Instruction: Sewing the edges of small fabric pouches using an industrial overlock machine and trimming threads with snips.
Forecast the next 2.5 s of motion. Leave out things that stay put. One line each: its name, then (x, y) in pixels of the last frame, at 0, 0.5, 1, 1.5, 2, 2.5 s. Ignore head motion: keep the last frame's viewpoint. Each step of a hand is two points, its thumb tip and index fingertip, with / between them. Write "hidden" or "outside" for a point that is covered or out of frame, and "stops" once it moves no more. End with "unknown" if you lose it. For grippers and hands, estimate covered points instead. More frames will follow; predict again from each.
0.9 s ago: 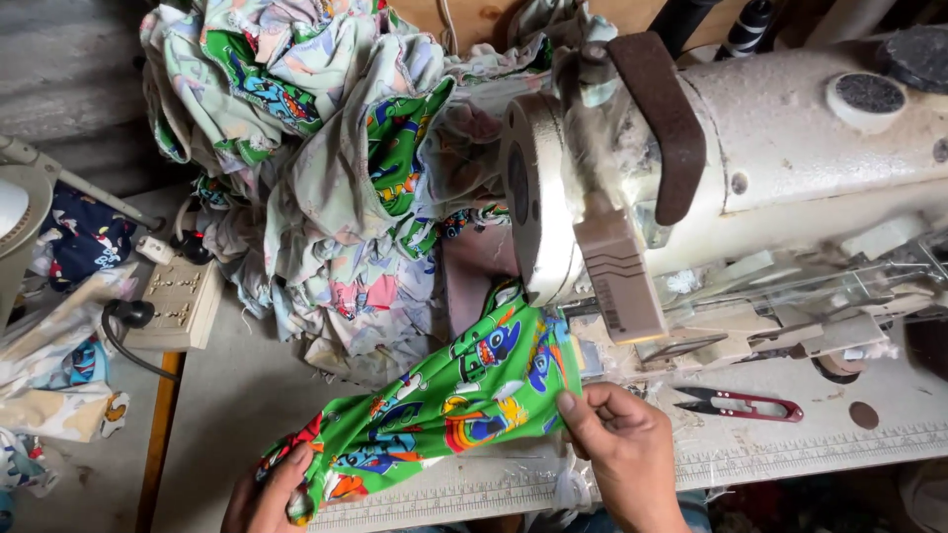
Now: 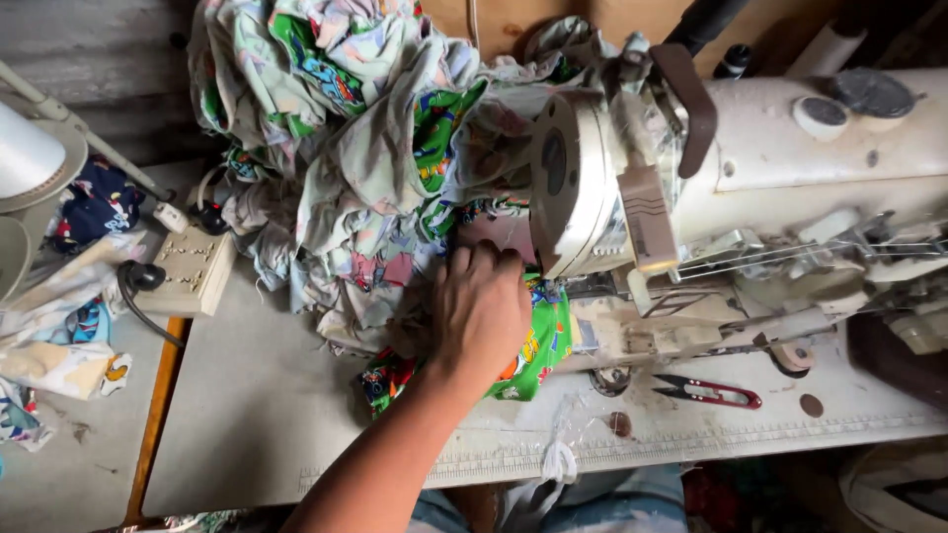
green cartoon-print fabric pouch: (526, 348) (516, 347) (463, 339) (457, 329) (457, 341) (453, 382)
red-handled thread snips: (709, 392) (709, 392) (709, 392) (688, 384) (519, 329) (537, 400)
left hand: (517, 282)/(515, 279) (511, 277)/(513, 272) (466, 250)/(463, 242) (478, 326)/(454, 321) (447, 345)/(448, 358) (450, 381)/(447, 395)

